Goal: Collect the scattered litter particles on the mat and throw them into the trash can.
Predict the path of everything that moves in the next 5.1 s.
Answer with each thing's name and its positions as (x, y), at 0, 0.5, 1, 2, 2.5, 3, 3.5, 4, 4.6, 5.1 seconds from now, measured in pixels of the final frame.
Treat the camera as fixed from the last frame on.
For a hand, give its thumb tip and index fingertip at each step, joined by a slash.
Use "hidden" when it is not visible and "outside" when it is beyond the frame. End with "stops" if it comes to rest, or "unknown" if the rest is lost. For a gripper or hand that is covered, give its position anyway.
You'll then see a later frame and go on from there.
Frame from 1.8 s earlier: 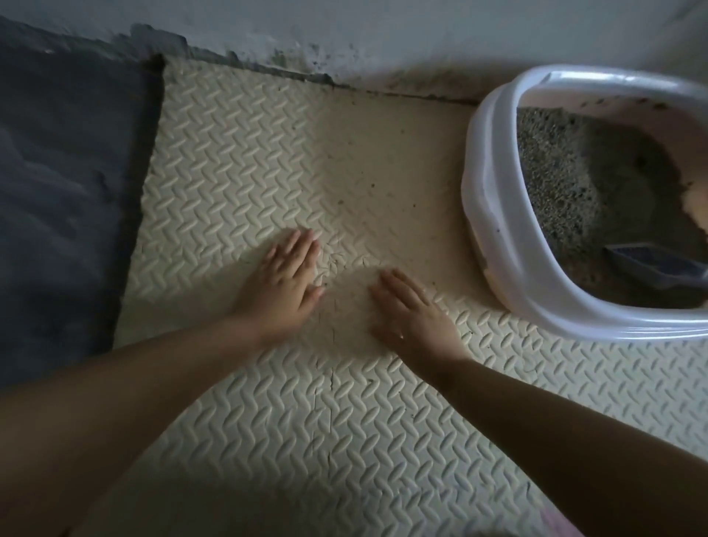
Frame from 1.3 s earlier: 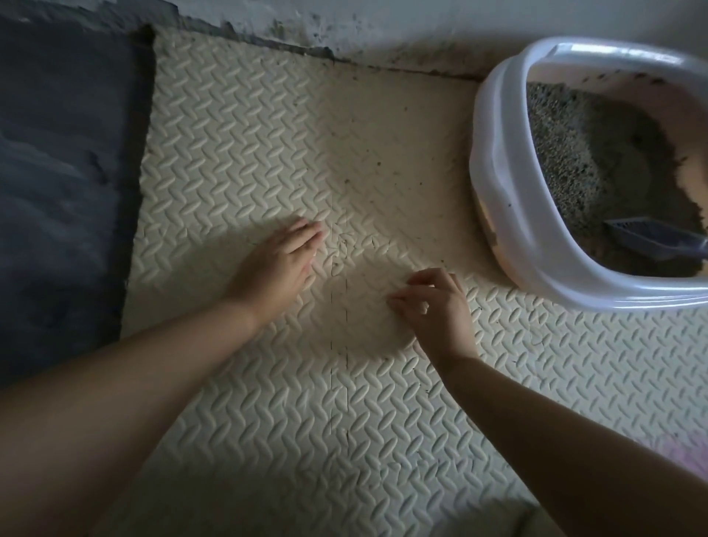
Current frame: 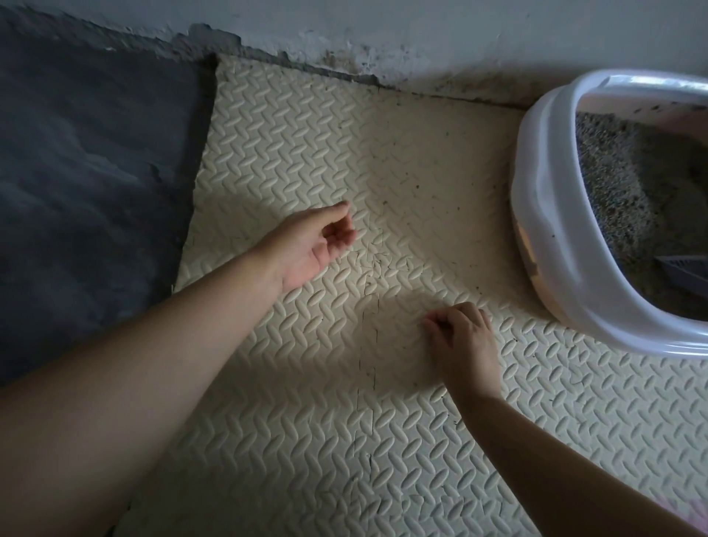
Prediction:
bunch of grey litter particles: hidden hidden hidden (299, 245) (312, 245) (317, 242) (322, 239) (326, 240) (335, 227) (320, 221)
left hand: (347, 210)/(349, 210) (343, 204)/(341, 202) (344, 192)/(386, 185) (306, 207)/(343, 198) (322, 205)/(358, 198) (341, 208)/(375, 200) (335, 210)/(370, 209) (340, 206)/(374, 201) (341, 189)/(376, 180) (330, 191)/(368, 188)
right hand: (427, 320)/(428, 319) (427, 319)/(429, 320) (401, 282)/(401, 278) (363, 284)/(370, 271) (372, 273)/(375, 275) (339, 231)/(339, 217) (457, 207)/(470, 195) (462, 199)/(460, 200) (387, 205)/(393, 192) (416, 179)/(420, 181)

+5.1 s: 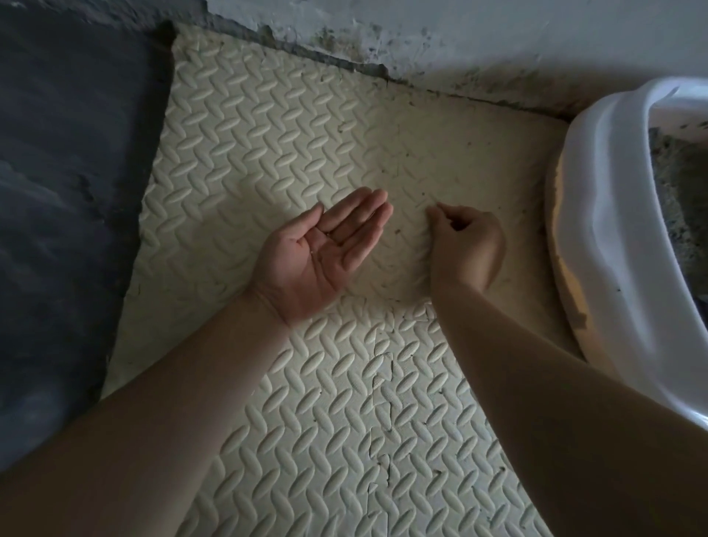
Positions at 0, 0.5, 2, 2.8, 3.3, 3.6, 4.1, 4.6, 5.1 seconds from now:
bunch of grey litter particles: (314, 256) hidden (322, 260) (321, 257) (318, 254) (317, 254) (318, 253) (320, 254) (347, 304)
left hand: (329, 216)/(378, 214) (330, 213)/(380, 200) (333, 208)/(382, 199) (334, 208)/(383, 199) (327, 203)/(379, 194) (327, 204)/(378, 196) (326, 203)/(378, 195) (329, 205)/(380, 196) (352, 234)/(405, 218)
right hand: (436, 202)/(439, 203) (310, 259)/(313, 241) (363, 237)/(361, 223) (374, 225)/(375, 220) (419, 270)/(443, 243) (426, 253)/(430, 248) (438, 221)/(435, 220) (433, 216)/(430, 221) (333, 287)/(335, 285)

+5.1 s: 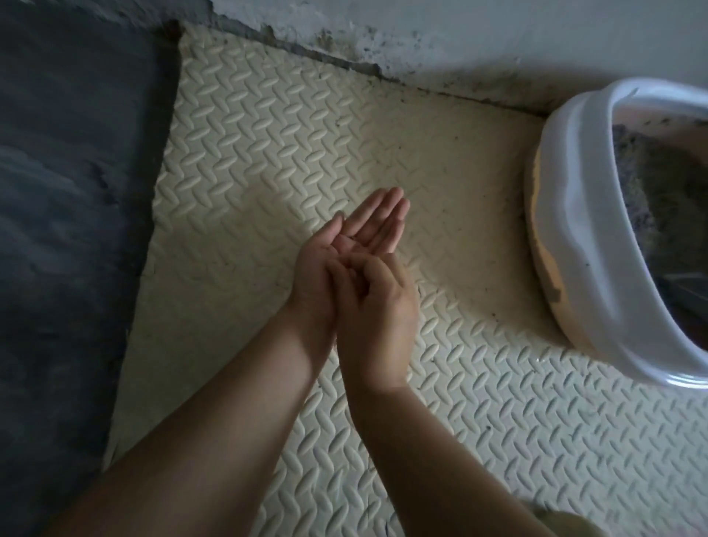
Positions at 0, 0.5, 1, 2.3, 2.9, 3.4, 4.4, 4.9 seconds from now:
bunch of grey litter particles: (347, 281) (376, 330) (301, 330) (320, 345) (316, 344) (317, 348) (331, 345) (360, 332)
left hand: (351, 217)/(399, 200) (391, 279)/(438, 271) (321, 287)/(364, 278) (335, 304)/(382, 300) (335, 304)/(380, 300) (336, 307)/(383, 304) (347, 296)/(394, 291) (376, 279)/(429, 278)
right hand: (337, 262)/(337, 261) (452, 336)/(460, 321) (496, 310)/(500, 305) (447, 395)/(449, 395) (436, 442)/(437, 442) (511, 353)/(504, 356) (475, 318)/(468, 318) (383, 333)/(381, 325)

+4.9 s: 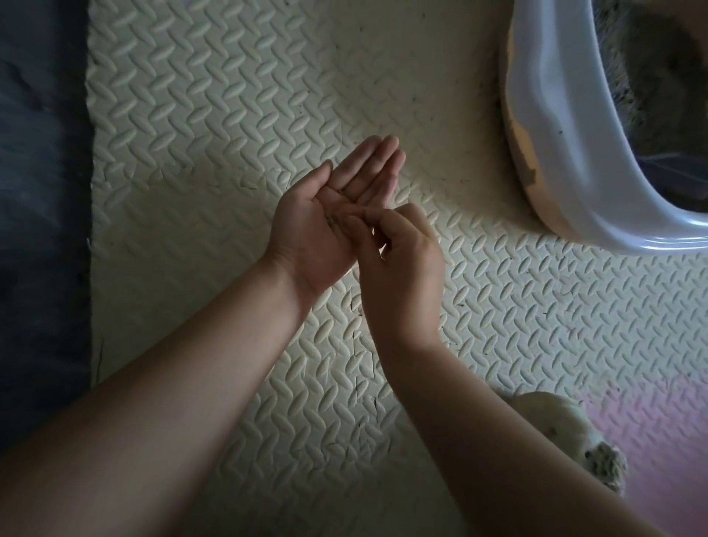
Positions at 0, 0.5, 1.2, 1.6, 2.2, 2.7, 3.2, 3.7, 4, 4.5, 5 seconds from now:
bunch of grey litter particles: (332, 223) (312, 230) (300, 233) (288, 232) (256, 184) (264, 149) (268, 154) stops
left hand: (343, 166)/(396, 153) (325, 185)/(373, 174) (313, 186)/(358, 176) (298, 185)/(345, 173) (262, 144)/(312, 135) (274, 107)/(323, 97) (295, 107)/(335, 104) (294, 108)/(338, 102) (291, 111)/(338, 102) (296, 110)/(341, 106) (291, 105)/(333, 104)
right hand: (353, 215)/(351, 209) (438, 307)/(490, 286) (444, 369)/(493, 353) (430, 235)/(475, 247) (448, 299)/(497, 297) (372, 174)/(412, 149) (445, 74)/(470, 57) (427, 21)/outside (387, 76)/(395, 35) (409, 35)/(428, 4) (376, 110)/(351, 65)

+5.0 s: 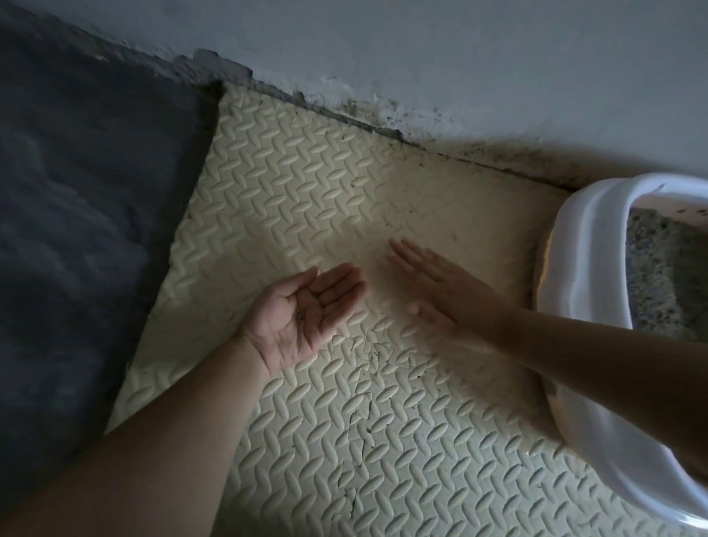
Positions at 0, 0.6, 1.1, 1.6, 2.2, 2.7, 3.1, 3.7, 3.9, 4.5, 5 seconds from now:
bunch of grey litter particles: (302, 316) (287, 318) (265, 335) (258, 359) (250, 373) (252, 373) (252, 372) (252, 375) stops
left hand: (333, 276)/(370, 279) (307, 276)/(348, 271) (281, 284)/(318, 274) (279, 311)/(321, 301) (277, 327)/(319, 317) (277, 325)/(320, 317) (277, 326)/(320, 318) (279, 330)/(319, 321) stops
right hand: (406, 298)/(394, 247) (378, 329)/(364, 277) (324, 228)/(334, 183) (449, 355)/(462, 302) (403, 335)/(425, 281) (353, 384)/(343, 320) (351, 314)/(350, 257) (380, 438)/(373, 367) (307, 433)/(308, 356) (433, 419)/(464, 358) (357, 403)/(370, 339)

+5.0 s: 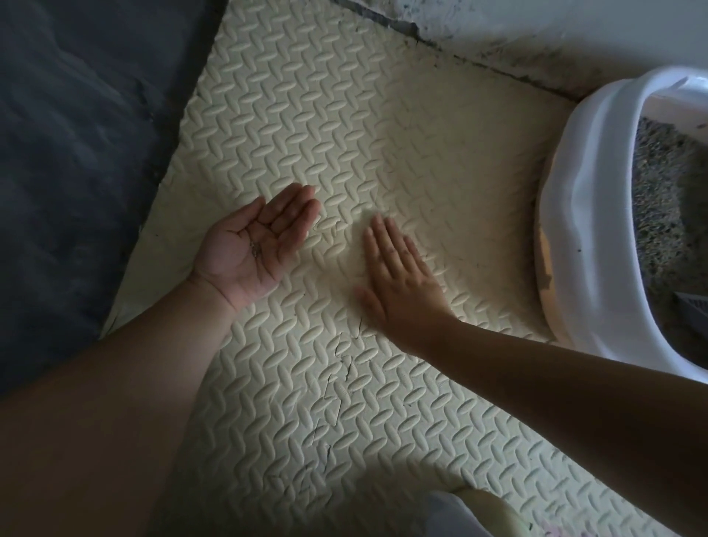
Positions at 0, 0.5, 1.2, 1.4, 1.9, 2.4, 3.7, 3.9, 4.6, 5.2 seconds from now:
bunch of grey litter particles: (257, 250) (257, 251) (298, 267) (305, 271) stops
left hand: (286, 212)/(325, 208) (288, 211)/(325, 210) (306, 225)/(342, 213) (311, 225)/(351, 216) (310, 223)/(352, 210) (312, 222)/(354, 207) (317, 225)/(356, 219) stops
right hand: (357, 282)/(373, 228) (410, 311)/(425, 249) (393, 280)/(396, 267) (393, 280)/(396, 276) (354, 274)/(356, 277) (319, 266)/(314, 264) (399, 283)/(403, 274) (401, 279)/(401, 277) (372, 278)/(374, 273) (383, 276)/(386, 273)

